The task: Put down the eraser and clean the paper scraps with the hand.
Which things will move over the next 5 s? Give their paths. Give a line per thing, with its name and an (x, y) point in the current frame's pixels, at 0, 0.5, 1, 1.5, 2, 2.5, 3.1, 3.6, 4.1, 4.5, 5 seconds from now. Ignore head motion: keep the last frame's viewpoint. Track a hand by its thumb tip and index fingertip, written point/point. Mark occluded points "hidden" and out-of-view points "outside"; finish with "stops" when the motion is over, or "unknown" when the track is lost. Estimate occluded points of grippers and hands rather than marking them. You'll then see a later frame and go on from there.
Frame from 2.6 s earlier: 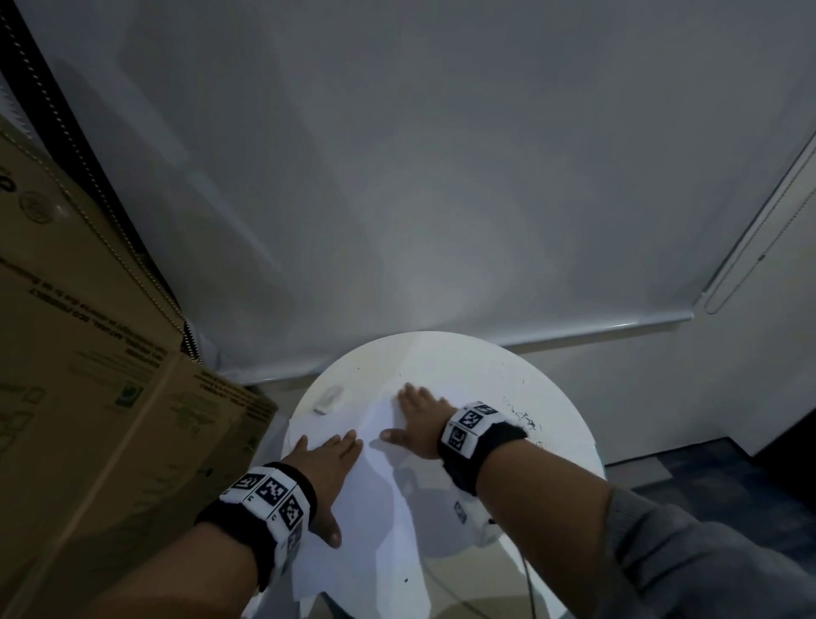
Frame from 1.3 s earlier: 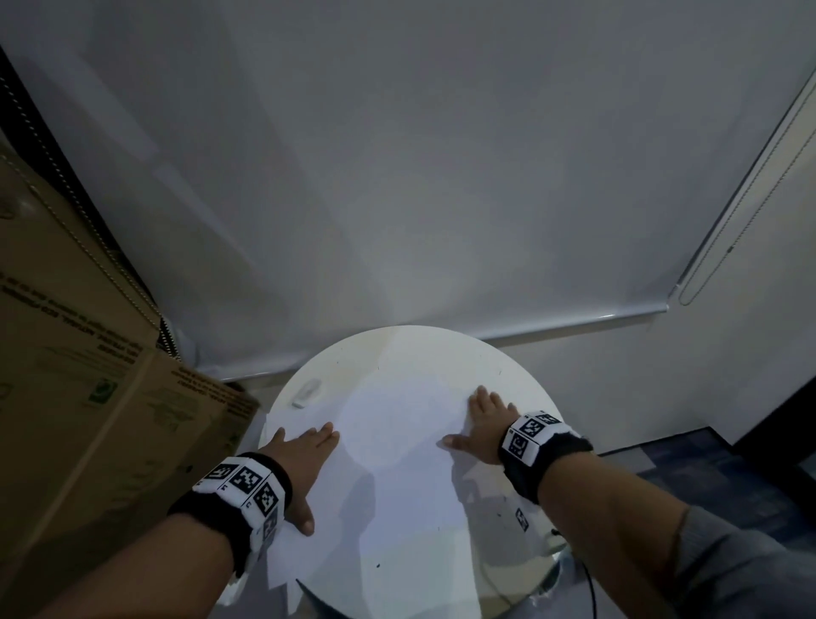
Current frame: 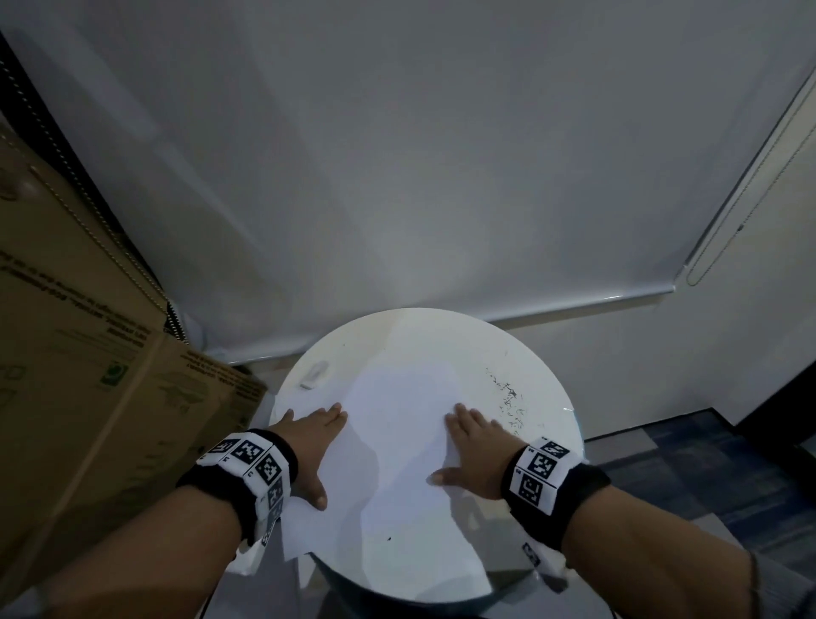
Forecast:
left hand: (330, 496)/(344, 405) (397, 407)/(381, 419) (310, 479)/(316, 410) (312, 478)/(314, 420) (299, 462)/(319, 405) (306, 453)/(311, 411) (349, 464)/(357, 394) (346, 458)/(354, 392) (347, 453)/(354, 389) stops
right hand: (427, 476)/(445, 414) (456, 392)/(474, 401) (360, 514)/(362, 437) (348, 469)/(373, 407) (326, 457)/(361, 394) (326, 455)/(362, 398) (426, 430)/(461, 390) (431, 435)/(466, 391) (439, 441)/(473, 394) (437, 491)/(474, 432) (451, 480)/(496, 432)

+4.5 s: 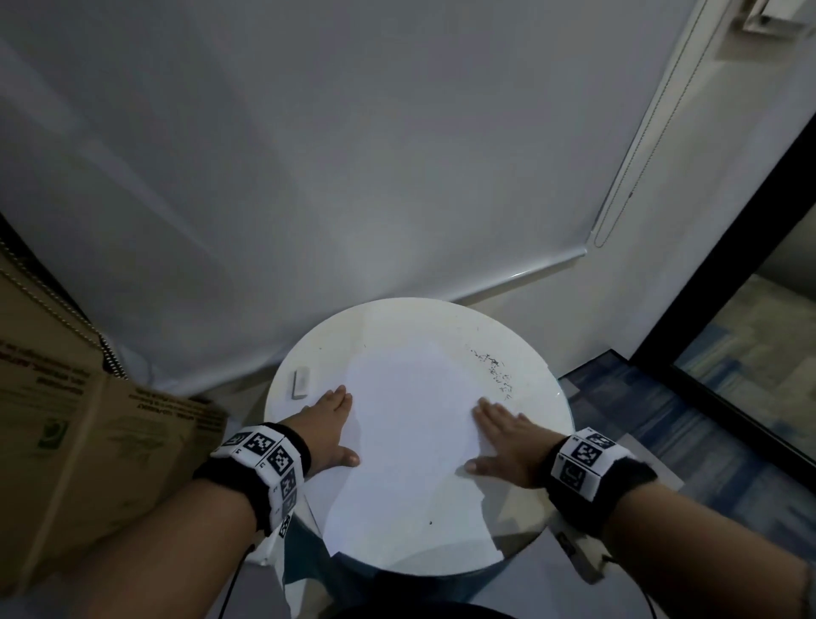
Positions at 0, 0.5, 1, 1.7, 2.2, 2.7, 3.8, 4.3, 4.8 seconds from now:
left hand: (360, 452)/(347, 389) (361, 451)/(347, 387) (335, 472)/(325, 405) (332, 474)/(325, 407) (332, 474)/(326, 407) (331, 475)/(322, 414) (323, 448)/(324, 413) (327, 443)/(323, 411) (325, 453)/(316, 412)
right hand: (462, 466)/(476, 403) (472, 452)/(495, 399) (371, 540)/(358, 454) (387, 441)/(402, 384) (402, 415)/(421, 365) (392, 427)/(403, 373) (425, 373)/(453, 341) (458, 424)/(474, 378) (457, 455)/(472, 401)

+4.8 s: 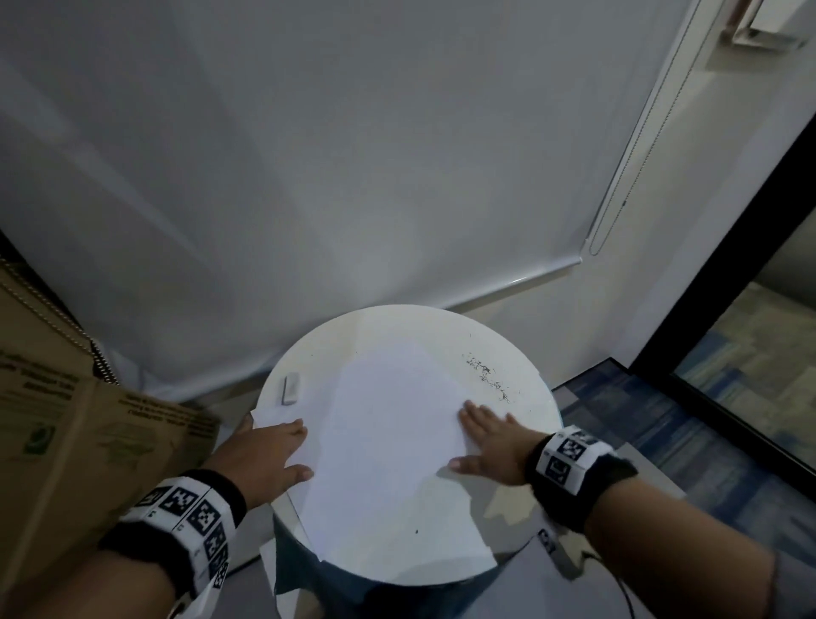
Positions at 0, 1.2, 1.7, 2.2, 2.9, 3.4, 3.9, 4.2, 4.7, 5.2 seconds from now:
white eraser: (291, 388) (291, 388) (291, 388) (291, 388) (303, 417) (312, 439) stops
left hand: (313, 460)/(306, 419) (320, 490)/(306, 417) (321, 490)/(307, 417) (322, 494)/(308, 422) (302, 394)/(289, 378) (304, 443)/(312, 426) (305, 449)/(309, 414) (306, 445)/(310, 411) (296, 448)/(305, 440) (297, 436)/(302, 444)
right hand: (445, 463)/(462, 408) (402, 496)/(407, 427) (331, 569)/(331, 479) (428, 416)/(442, 369) (366, 479)/(372, 416) (370, 454)/(370, 404) (393, 384)/(424, 343) (345, 405)/(352, 368) (304, 427)/(312, 421) (307, 402)/(307, 365)

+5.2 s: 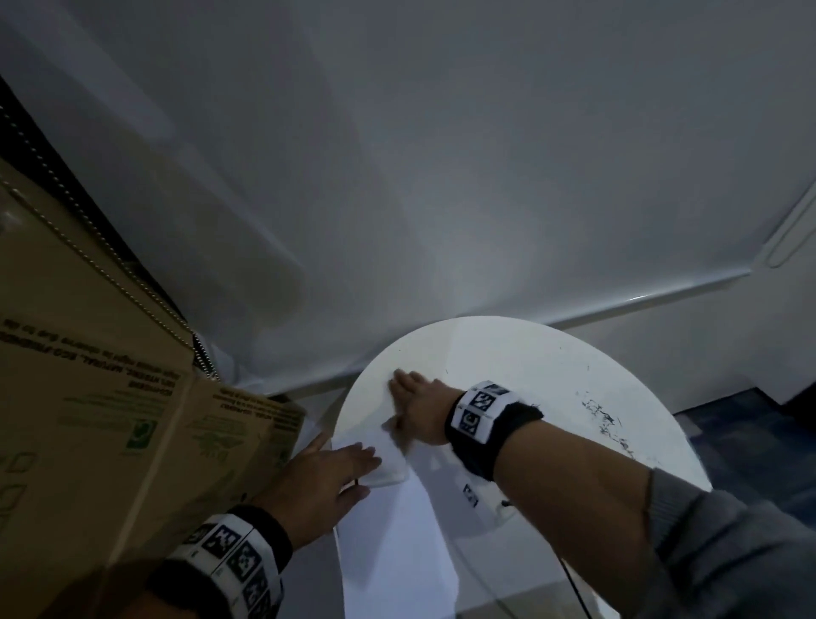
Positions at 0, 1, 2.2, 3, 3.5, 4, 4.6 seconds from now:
left hand: (375, 472)/(379, 472) (411, 463)/(396, 415) (407, 479)/(395, 426) (408, 473)/(395, 422) (410, 468)/(391, 419) (422, 464)/(390, 419) (408, 466)/(390, 415)
right hand: (388, 425)/(391, 380) (467, 418)/(482, 371) (397, 388)/(428, 338) (382, 380)/(409, 335) (428, 399)/(446, 349) (466, 391)/(495, 341) (454, 382)/(480, 336)

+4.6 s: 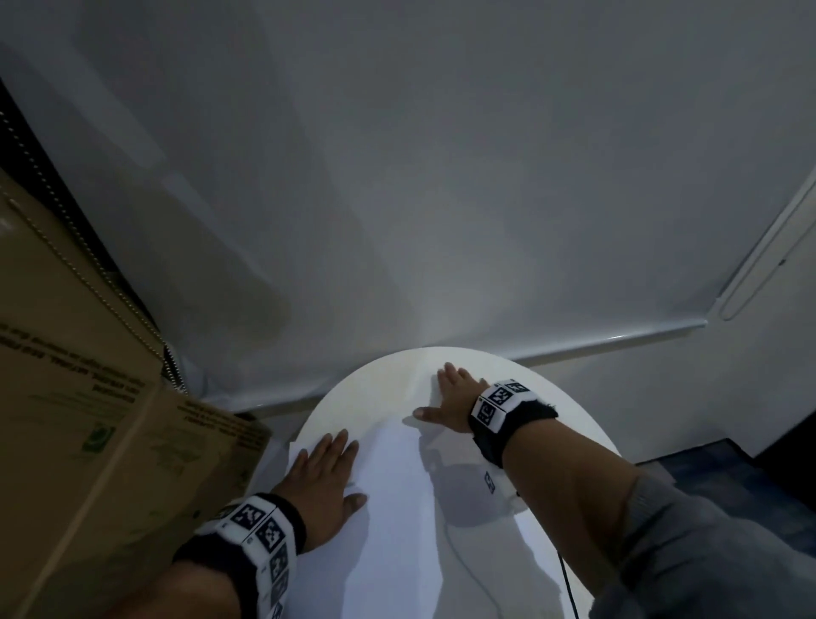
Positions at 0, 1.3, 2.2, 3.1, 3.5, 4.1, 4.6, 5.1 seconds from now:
white sheet of paper: (398, 530) (398, 530) (397, 513) (401, 497) (393, 507) (399, 503) (396, 480) (389, 477)
left hand: (360, 489)/(349, 438) (372, 492)/(381, 444) (373, 463)/(369, 420) (369, 466)/(343, 413) (364, 488)/(354, 429) (368, 484)/(349, 427) (369, 465)/(332, 416) (369, 480)/(329, 434)
right hand: (414, 409)/(444, 366) (444, 503)/(467, 441) (448, 552)/(473, 472) (423, 561)/(446, 476) (411, 556)/(425, 473) (447, 454)/(473, 409) (489, 523)/(514, 462) outside/(473, 529)

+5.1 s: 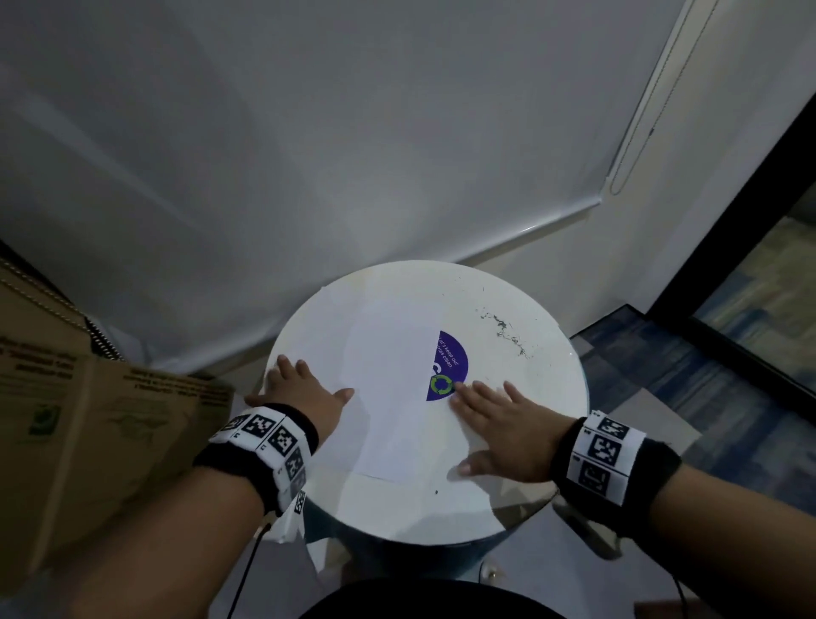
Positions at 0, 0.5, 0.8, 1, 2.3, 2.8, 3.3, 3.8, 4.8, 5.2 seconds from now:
white sheet of paper: (363, 380) (353, 378) (355, 378) (371, 350) (382, 386) (385, 380) (395, 384) (395, 384) (393, 385) (386, 396)
left hand: (346, 387)/(297, 361) (297, 395)/(303, 394) (312, 388)/(320, 372) (337, 371)/(347, 339) (351, 375)/(376, 358) (356, 381)/(376, 374) (361, 319)/(396, 297) (352, 298)/(351, 294) (448, 415)/(427, 335) (428, 427)/(433, 339)
right hand: (453, 472)/(446, 397) (461, 489)/(447, 401) (425, 515)/(423, 472) (461, 459)/(450, 396) (466, 429)/(462, 373) (486, 434)/(477, 373) (486, 441)/(453, 396) (482, 453)/(456, 404) (511, 453)/(502, 382) (520, 528)/(474, 451)

